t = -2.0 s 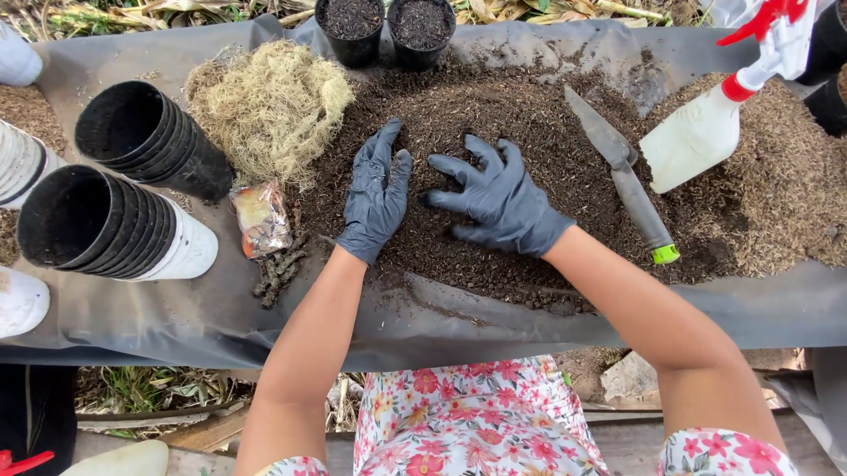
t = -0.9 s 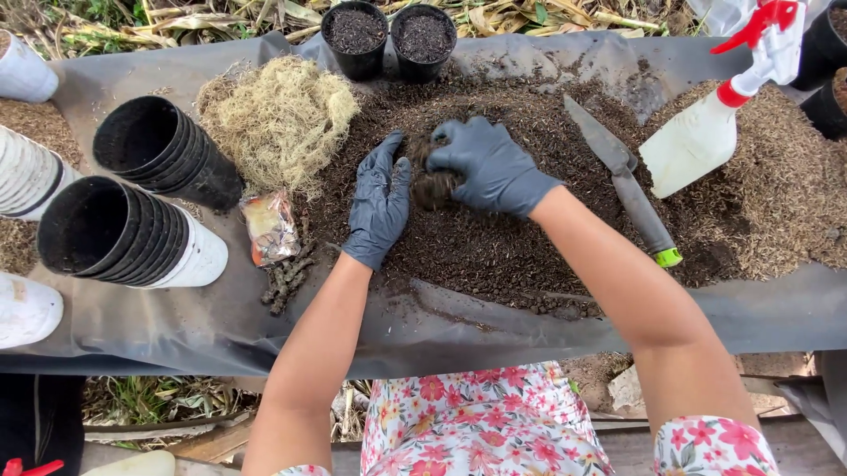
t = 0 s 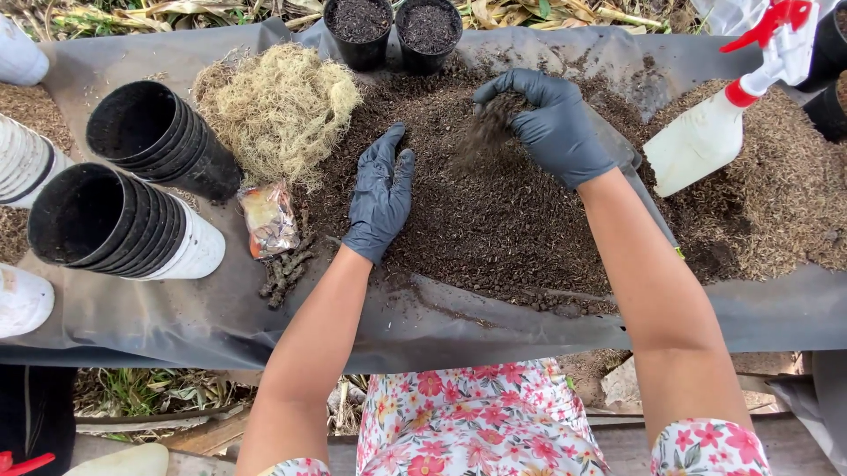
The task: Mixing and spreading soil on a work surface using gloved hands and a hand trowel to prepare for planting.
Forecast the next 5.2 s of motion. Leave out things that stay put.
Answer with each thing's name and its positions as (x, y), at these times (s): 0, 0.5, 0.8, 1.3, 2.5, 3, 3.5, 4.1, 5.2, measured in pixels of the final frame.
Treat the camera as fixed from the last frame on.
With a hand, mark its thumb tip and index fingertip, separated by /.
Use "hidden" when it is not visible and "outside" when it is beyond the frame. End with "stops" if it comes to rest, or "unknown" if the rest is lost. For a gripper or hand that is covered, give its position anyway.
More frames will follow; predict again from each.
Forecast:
left hand: (406, 156)/(401, 128) (475, 201)/(431, 118) (478, 183)/(455, 114) (466, 111)/(478, 60) (434, 165)/(423, 111) (378, 162)/(389, 133) (361, 205)/(369, 178) (402, 243)/(372, 153) (407, 222)/(375, 153)
right hand: (509, 116)/(476, 98) (478, 194)/(518, 111) (469, 170)/(489, 112) (523, 81)/(517, 51) (471, 163)/(470, 126) (405, 259)/(385, 234) (446, 153)/(432, 135) (490, 273)/(460, 281) (471, 98)/(459, 90)

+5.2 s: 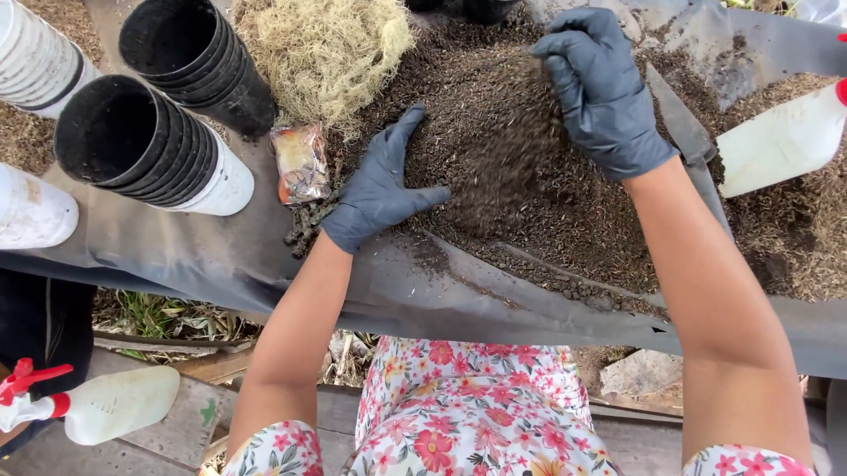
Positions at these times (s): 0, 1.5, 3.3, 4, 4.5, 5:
left hand: (445, 190)/(422, 110) (510, 108)/(471, 72) (464, 88)/(468, 67) (470, 101)/(456, 48) (478, 100)/(474, 60) (466, 100)/(456, 63)
right hand: (546, 58)/(531, 48) (513, 188)/(523, 128) (544, 97)/(534, 75) (547, 147)/(537, 99) (521, 117)/(538, 78) (536, 9)/(545, 1)

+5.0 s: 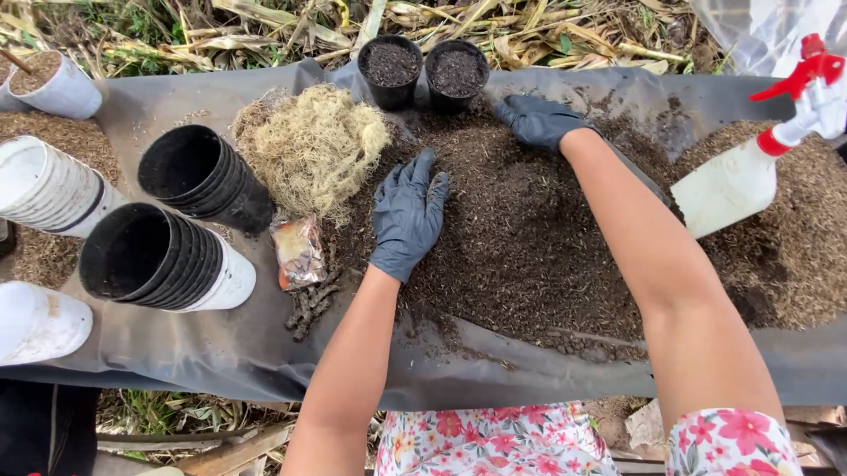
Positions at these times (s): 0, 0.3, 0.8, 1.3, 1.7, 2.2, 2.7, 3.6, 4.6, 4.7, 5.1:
right hand: (494, 101)/(502, 91) (456, 150)/(472, 136) (560, 153)/(541, 145) (526, 191)/(542, 159) (474, 197)/(468, 165) (537, 174)/(531, 166) (551, 170)/(507, 150) (539, 167)/(532, 166) (495, 200)/(502, 166) (511, 175)/(514, 152) (529, 170)/(530, 164)

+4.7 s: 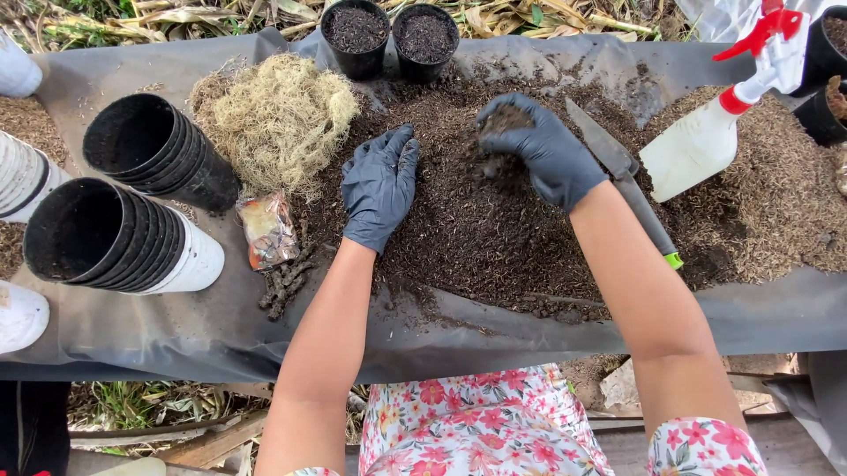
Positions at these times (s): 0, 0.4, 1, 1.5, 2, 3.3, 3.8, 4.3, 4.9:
left hand: (414, 146)/(411, 127) (415, 147)/(412, 128) (403, 151)/(401, 124) (382, 142)/(394, 128) (378, 142)/(391, 128) (411, 125)/(412, 100) (413, 244)/(394, 170) (386, 197)/(372, 157) (423, 259)/(338, 199)
right hand: (480, 140)/(482, 118) (498, 136)/(499, 130) (461, 163)/(459, 123) (484, 152)/(459, 131) (477, 122)/(471, 140) (476, 184)/(459, 126) (457, 211)/(446, 185) (447, 272)/(424, 224) (503, 249)/(483, 220)

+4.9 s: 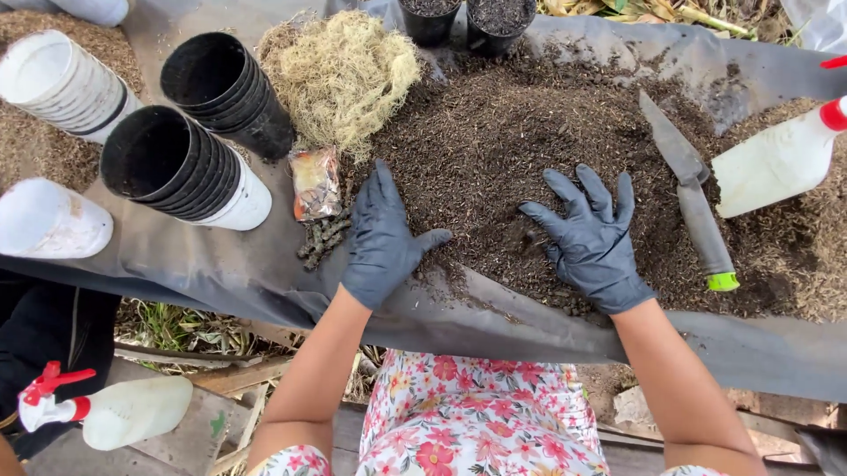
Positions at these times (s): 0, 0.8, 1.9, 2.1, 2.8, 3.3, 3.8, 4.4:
left hand: (458, 233)/(384, 160) (435, 194)/(432, 143) (429, 120)/(447, 101) (421, 122)/(447, 107) (434, 130)/(441, 106) (426, 128)/(446, 110) (475, 173)/(468, 105) (453, 175)/(457, 127)
right hand: (541, 238)/(525, 205) (531, 231)/(521, 208) (537, 99)/(508, 88) (527, 169)/(511, 128) (469, 230)/(419, 240) (507, 108)/(502, 114) (541, 161)/(570, 106) (533, 175)/(555, 130)

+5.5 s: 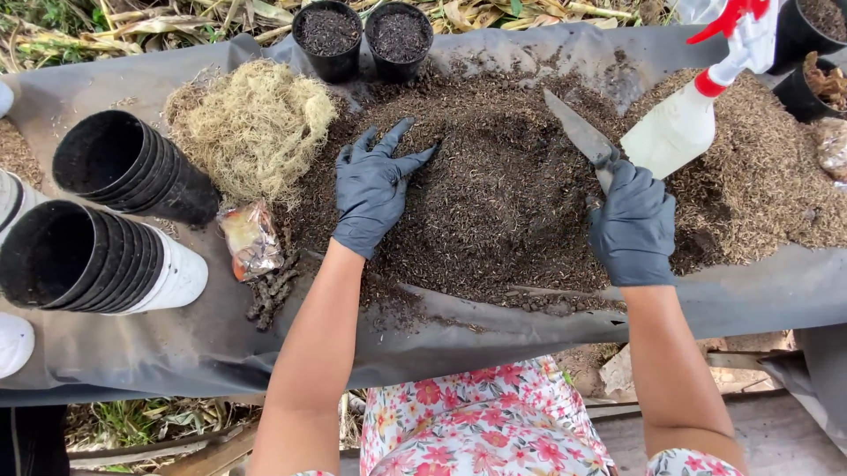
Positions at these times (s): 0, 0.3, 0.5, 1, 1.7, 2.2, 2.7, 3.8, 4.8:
hand trowel with grey and green handle: (606, 172) (622, 160) (646, 171) (612, 171) (588, 145) (570, 144) (582, 162) (571, 154) (573, 157)
left hand: (404, 177)/(433, 150) (403, 173)/(433, 149) (403, 176)/(432, 151) (403, 182)/(432, 155) (400, 185)/(432, 153) (398, 147)/(398, 124) (294, 130)/(353, 85) (223, 161)/(316, 82) (230, 157)/(316, 78)
right hand: (592, 204)/(619, 173) (622, 197)/(639, 159) (642, 209)/(665, 173) (602, 206)/(623, 177) (582, 167)/(596, 150) (580, 183)/(585, 145) (586, 201)/(595, 169) (576, 175)/(574, 147) (577, 174)/(580, 148)

